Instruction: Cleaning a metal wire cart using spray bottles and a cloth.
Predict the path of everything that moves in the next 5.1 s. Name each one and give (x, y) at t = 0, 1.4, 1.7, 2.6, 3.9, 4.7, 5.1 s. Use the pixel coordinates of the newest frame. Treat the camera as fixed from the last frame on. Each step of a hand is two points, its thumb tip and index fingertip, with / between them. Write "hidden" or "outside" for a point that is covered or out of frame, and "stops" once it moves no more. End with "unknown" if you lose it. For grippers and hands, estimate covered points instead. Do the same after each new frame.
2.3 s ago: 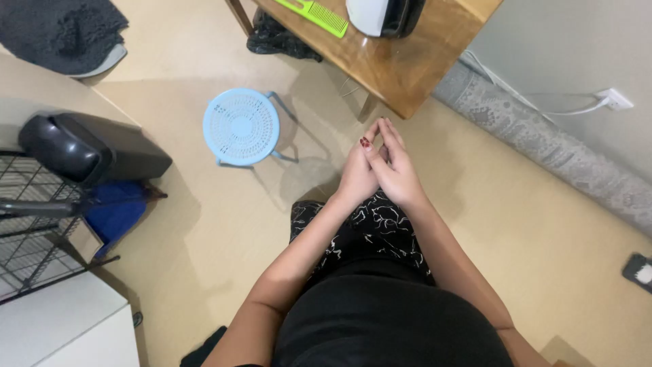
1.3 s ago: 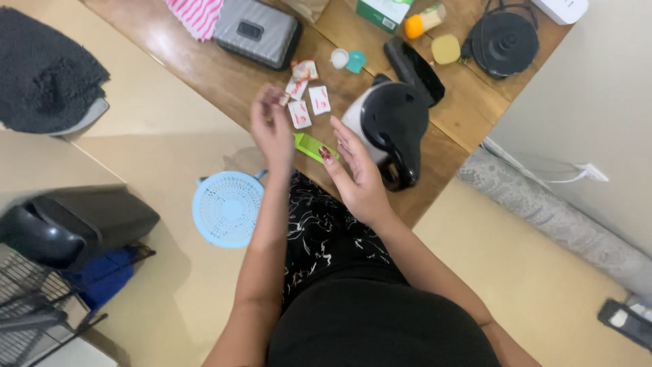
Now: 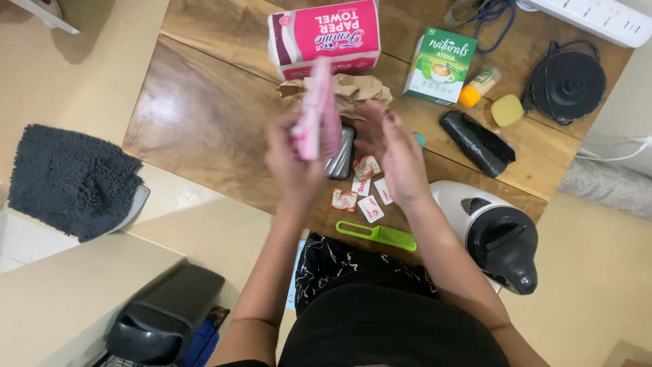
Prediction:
pink and white striped cloth: (319, 110) (422, 145) (430, 145) (386, 204) outside outside outside
light blue spray bottle: hidden (286, 5) outside (296, 249) outside outside outside
left hand: (316, 132)/(301, 118) outside outside (249, 217)/(270, 200) outside outside outside
right hand: (390, 121)/(370, 104) (457, 127)/(436, 114) (471, 125)/(450, 113) (436, 159)/(401, 141) outside outside outside

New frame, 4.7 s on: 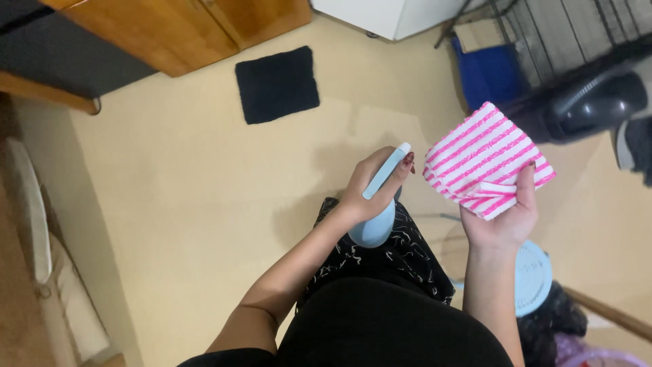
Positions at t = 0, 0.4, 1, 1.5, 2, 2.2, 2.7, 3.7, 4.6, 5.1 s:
pink and white striped cloth: (486, 161) (466, 57) (545, 11) (600, 109) (582, 172) (576, 181) (599, 205) (597, 235) (588, 108) (611, 67)
light blue spray bottle: (377, 207) (375, 121) (430, 59) (512, 62) (518, 90) (517, 92) (521, 119) (517, 134) (531, 37) (535, 60)
left hand: (409, 163)/(411, 166) (404, 61)/(403, 64) outside/(485, 11) (613, 21)/(599, 37) (621, 91)/(610, 105) (619, 99)/(597, 111) (608, 129)/(588, 136) (606, 142)/(570, 149) (620, 30)/(596, 44) (618, 45)/(615, 50)
right hand: (533, 167)/(508, 137) (510, 46)/(484, 24) (597, 9)/outside (636, 126)/(634, 95) (599, 200)/(612, 178) (590, 210)/(604, 188) (615, 236)/(625, 213) (612, 263)/(618, 242) (595, 125)/(594, 122) (628, 93)/(621, 72)

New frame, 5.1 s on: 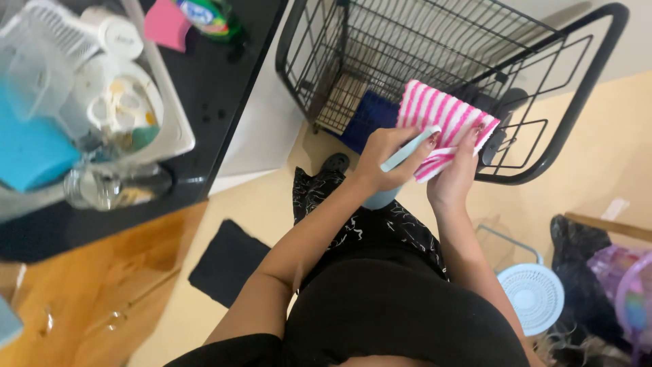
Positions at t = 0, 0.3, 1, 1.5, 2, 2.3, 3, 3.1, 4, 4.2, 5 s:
pink and white striped cloth: (445, 122) (463, 122) (504, 124) (566, 160) (503, 95) (511, 74) (504, 106) (511, 97) (518, 140) (525, 153) (232, 243)
light blue spray bottle: (389, 179) (400, 196) (418, 176) (402, 145) (387, 139) (382, 139) (370, 146) (366, 149) (383, 179) (379, 180) (227, 303)
left hand: (431, 143)/(434, 138) (443, 157)/(441, 154) (461, 136)/(458, 144) (454, 125)/(444, 137) (444, 138)/(435, 145) (443, 130)/(431, 142) (429, 130)/(424, 140) (426, 134)/(418, 145) (426, 140)/(420, 148) (402, 135)/(403, 136) (221, 272)/(218, 261)
right hand: (478, 133)/(456, 117) (503, 127)/(473, 111) (538, 135)/(516, 116) (554, 163)/(592, 163) (485, 108)/(527, 72) (508, 87)/(539, 71) (506, 106)/(512, 121) (514, 92)/(519, 112) (536, 128)/(532, 132) (528, 145)/(518, 145) (235, 205)/(214, 215)

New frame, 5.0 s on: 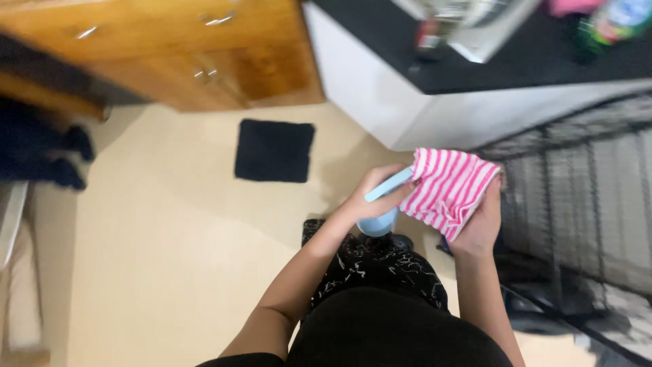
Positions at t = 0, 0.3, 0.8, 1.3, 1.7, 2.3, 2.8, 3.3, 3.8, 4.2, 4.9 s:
pink and white striped cloth: (448, 189) (317, 172) (267, 173) (320, 164) (355, 178) (448, 260) (455, 251) (472, 253) (492, 277) (501, 261) (538, 82)
light blue spray bottle: (380, 207) (269, 208) (236, 205) (261, 208) (263, 201) (339, 206) (384, 218) (391, 179) (415, 167) (418, 152) (444, 114)
left hand: (412, 190)/(416, 181) (290, 178)/(296, 172) (261, 181)/(268, 172) (288, 202)/(292, 187) (293, 186)/(300, 180) (376, 164)/(386, 169) (416, 153)/(425, 181) (442, 129)/(436, 145) (479, 123)/(455, 138) (489, 118)/(469, 130) (498, 91)/(502, 90)
right hand: (499, 178)/(467, 158) (380, 162)/(352, 152) (305, 173)/(310, 158) (330, 173)/(324, 169) (385, 174)/(371, 156) (487, 277)/(476, 245) (481, 263)/(471, 247) (501, 265)/(490, 245) (522, 298)/(516, 273) (528, 279)/(525, 257) (522, 87)/(546, 77)

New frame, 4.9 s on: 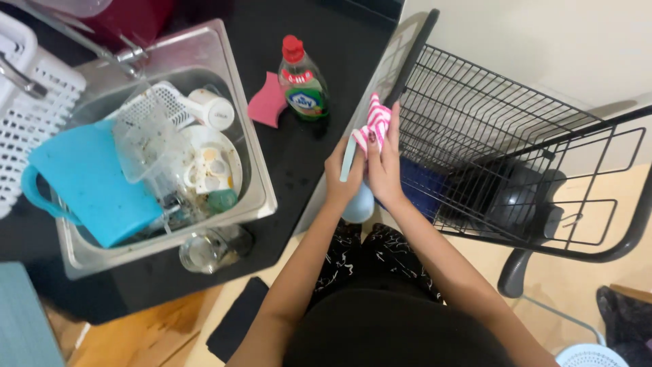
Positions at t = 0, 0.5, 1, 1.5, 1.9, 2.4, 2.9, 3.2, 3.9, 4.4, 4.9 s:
pink and white striped cloth: (375, 124) (390, 99) (406, 54) (388, 89) (393, 81) (407, 42) (399, 101) (435, 174) outside outside (644, 201)
light blue spray bottle: (356, 192) (344, 184) (345, 180) (348, 182) (348, 178) (346, 178) (353, 181) (369, 166) (513, 231) (547, 241) (556, 239)
left hand: (362, 148)/(361, 143) (370, 143)/(365, 137) (376, 142)/(364, 134) (379, 142)/(368, 134) (380, 142)/(368, 131) (377, 142)/(364, 134) (383, 144)/(372, 136) (385, 153)/(377, 142) (520, 204)/(513, 193) (565, 215)/(563, 207) (573, 213)/(572, 205)
right hand: (374, 137)/(373, 116) (397, 93)/(412, 75) (419, 38)/(440, 38) (390, 86)/(425, 72) (392, 77)/(428, 48) (420, 26)/(446, 4) (404, 102)/(402, 89) (436, 168)/(435, 162) outside outside (642, 205)/outside

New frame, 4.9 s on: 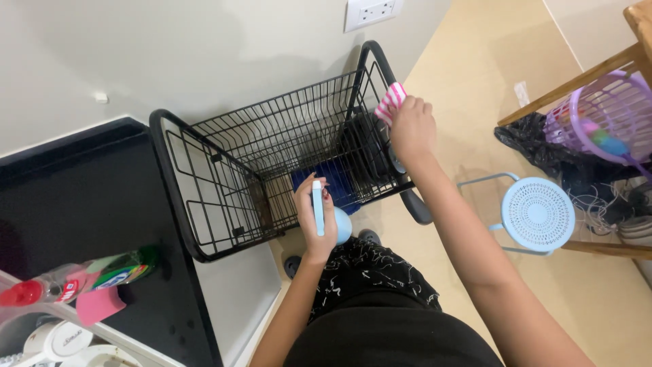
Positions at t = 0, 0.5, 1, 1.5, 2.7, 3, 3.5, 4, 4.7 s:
pink and white striped cloth: (391, 103) (374, 74) (403, 134) (426, 155) outside outside outside outside outside
light blue spray bottle: (334, 221) (340, 218) (355, 216) (348, 237) outside outside outside outside outside
left hand: (326, 193)/(323, 183) (336, 191)/(330, 179) (360, 187)/(356, 177) (340, 196)/(346, 191) outside outside outside outside outside
right hand: (392, 108)/(407, 108) (374, 76)/(392, 74) (408, 141)/(418, 138) (427, 161)/(433, 141) outside outside outside outside outside

